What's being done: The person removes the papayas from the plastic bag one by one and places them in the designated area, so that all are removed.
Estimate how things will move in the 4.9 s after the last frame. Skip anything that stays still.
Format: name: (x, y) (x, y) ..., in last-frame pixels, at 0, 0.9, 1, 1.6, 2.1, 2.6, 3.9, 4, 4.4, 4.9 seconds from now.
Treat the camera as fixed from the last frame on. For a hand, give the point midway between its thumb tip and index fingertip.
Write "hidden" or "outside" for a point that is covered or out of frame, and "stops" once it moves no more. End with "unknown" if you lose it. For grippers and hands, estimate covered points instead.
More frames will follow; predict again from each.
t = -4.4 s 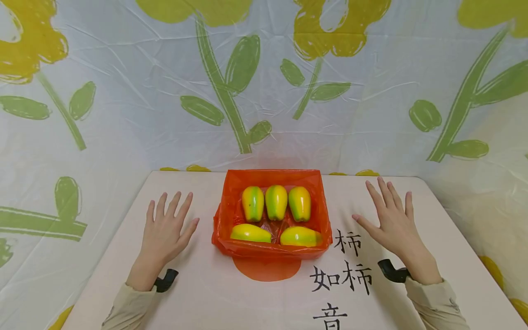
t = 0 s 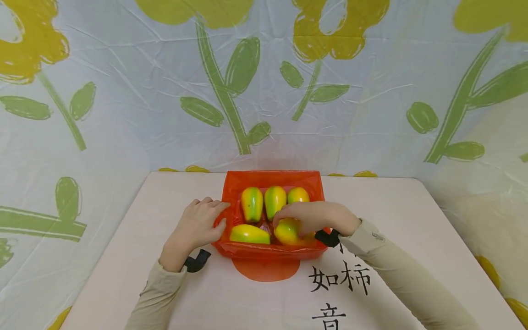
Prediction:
yellow-green papaya: (292, 232) (301, 215) (304, 212) (328, 191) (349, 179) (348, 185) (344, 196) stops
right hand: (289, 234) (307, 211) (310, 209) (336, 185) (359, 170) (356, 176) (353, 186) stops

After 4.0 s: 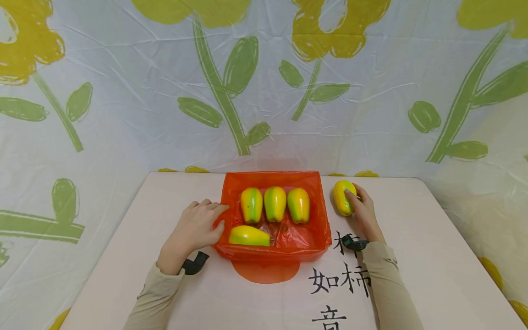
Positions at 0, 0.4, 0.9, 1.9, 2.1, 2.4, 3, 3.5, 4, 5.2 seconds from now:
right hand: (353, 186) (353, 187) (352, 188) (357, 175) (355, 168) (339, 159) (277, 166) (248, 208) (248, 239) (245, 236)

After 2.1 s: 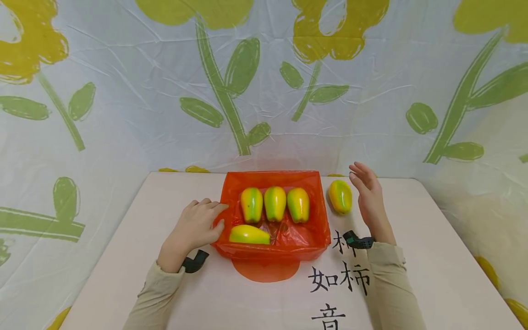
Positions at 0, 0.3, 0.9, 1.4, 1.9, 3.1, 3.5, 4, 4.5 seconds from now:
yellow-green papaya: (249, 235) (249, 235) (249, 235) (249, 235) (249, 235) (249, 236) (249, 235) (249, 232) (253, 220)
right hand: (354, 168) (339, 158) (278, 165) (249, 207) (249, 238) (246, 235) (243, 234) (247, 232) (256, 219)

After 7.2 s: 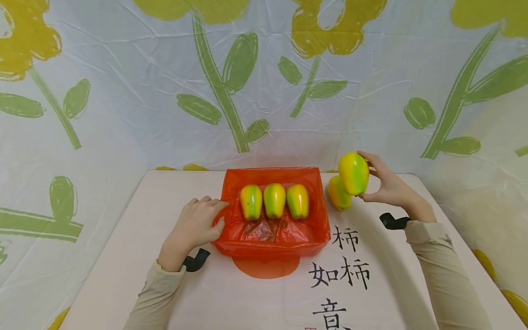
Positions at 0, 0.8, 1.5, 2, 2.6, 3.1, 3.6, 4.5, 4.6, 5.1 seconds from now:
yellow-green papaya: (354, 173) (362, 181) (362, 192) stops
right hand: (360, 176) (371, 183) (369, 192) (368, 192) (370, 184) (363, 176) (346, 169) (310, 172) (305, 173) (295, 182)

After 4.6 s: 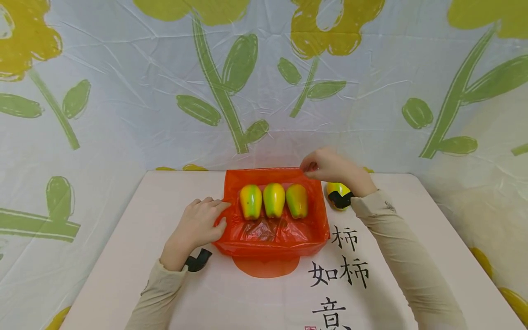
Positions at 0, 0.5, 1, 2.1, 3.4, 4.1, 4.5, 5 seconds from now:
yellow-green papaya: (296, 201) (296, 201) (296, 201) (295, 202) (295, 197) (302, 194) (312, 194) (325, 193)
right hand: (305, 173) (295, 182) (295, 200) (300, 203) (295, 197) (303, 194) (317, 196) (329, 198)

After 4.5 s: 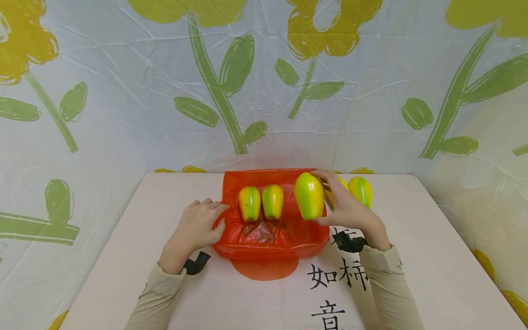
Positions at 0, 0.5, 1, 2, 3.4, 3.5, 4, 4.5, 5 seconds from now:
yellow-green papaya: (309, 196) (323, 196) (340, 189) (371, 182) (388, 186) (387, 187) (384, 192) stops
right hand: (314, 198) (327, 200) (347, 192) (380, 186) (395, 187) (394, 188) (390, 192) stops

